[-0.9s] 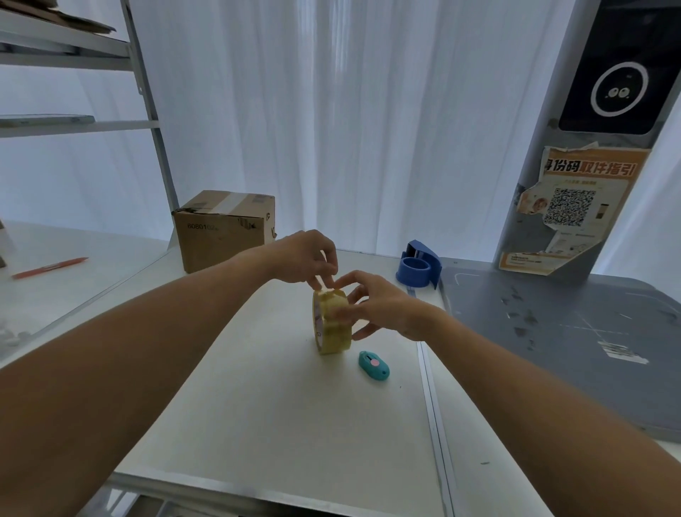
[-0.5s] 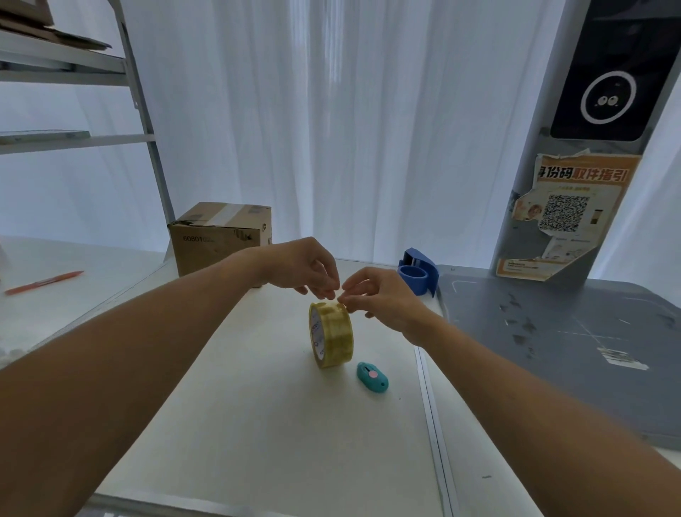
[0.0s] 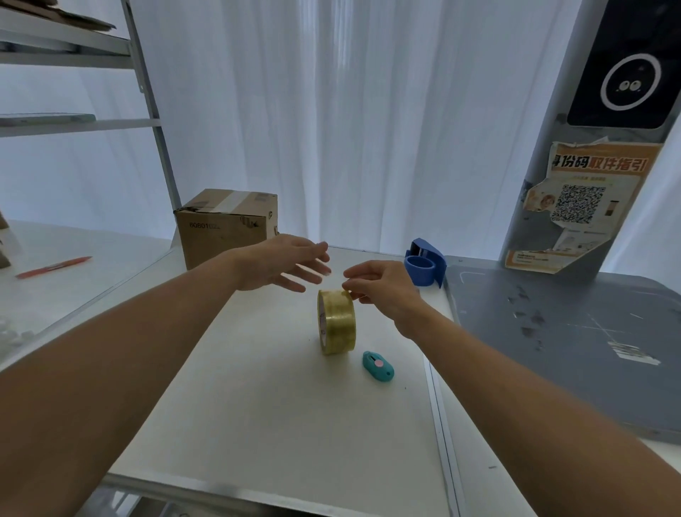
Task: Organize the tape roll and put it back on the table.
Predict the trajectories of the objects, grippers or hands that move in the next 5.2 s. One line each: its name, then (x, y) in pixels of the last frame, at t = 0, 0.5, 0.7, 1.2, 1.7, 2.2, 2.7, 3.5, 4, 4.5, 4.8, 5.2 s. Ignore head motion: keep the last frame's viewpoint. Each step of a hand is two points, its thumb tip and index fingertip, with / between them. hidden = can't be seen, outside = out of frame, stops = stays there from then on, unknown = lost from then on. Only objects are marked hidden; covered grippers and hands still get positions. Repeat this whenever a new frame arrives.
left hand: (328, 248)/(327, 263) (326, 286)/(324, 287) (327, 283)/(327, 282) (327, 283)/(328, 281) (325, 286)/(327, 279) (324, 288)/(332, 286) (322, 287)/(333, 287) (336, 283)/(337, 286) (337, 284)/(337, 292) (341, 282)/(337, 283) (345, 297)/(343, 284) (329, 306)/(344, 281)
right hand: (345, 279)/(345, 271) (348, 281)/(349, 271) (349, 281)/(350, 272) (354, 284)/(348, 281) (350, 285)/(348, 279) (353, 288)/(344, 283) (356, 287)/(343, 283) (345, 283)/(351, 273) (348, 286)/(350, 282) (346, 285)/(345, 285) (355, 283)/(345, 284) (371, 287)/(353, 285)

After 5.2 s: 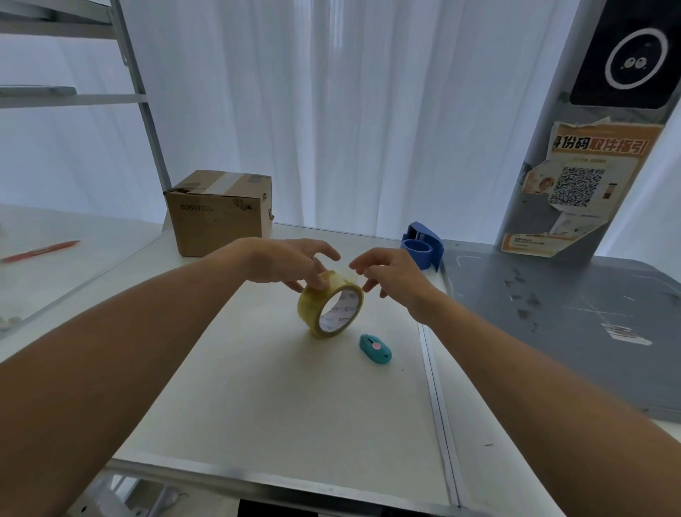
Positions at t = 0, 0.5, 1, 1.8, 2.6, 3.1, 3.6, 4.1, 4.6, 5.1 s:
yellowish clear tape roll: (331, 305) (327, 308) (323, 278) (358, 271) (364, 254) (361, 248) stops
left hand: (327, 289)/(342, 264) (335, 289)/(332, 288) (323, 258)/(320, 268) (324, 255)/(322, 259) (340, 283)/(325, 260) (337, 286)/(327, 264) (336, 286)/(328, 263) (334, 283)/(324, 272) (341, 275)/(341, 281) (328, 301)/(327, 308)
right hand: (369, 269)/(351, 267) (346, 274)/(341, 273) (343, 277)/(340, 273) (372, 269)/(375, 269) (379, 247)/(387, 256) (375, 243)/(381, 252) (375, 242)/(382, 249) (387, 237)/(386, 239) (376, 290)/(377, 292) (370, 344)/(374, 328)

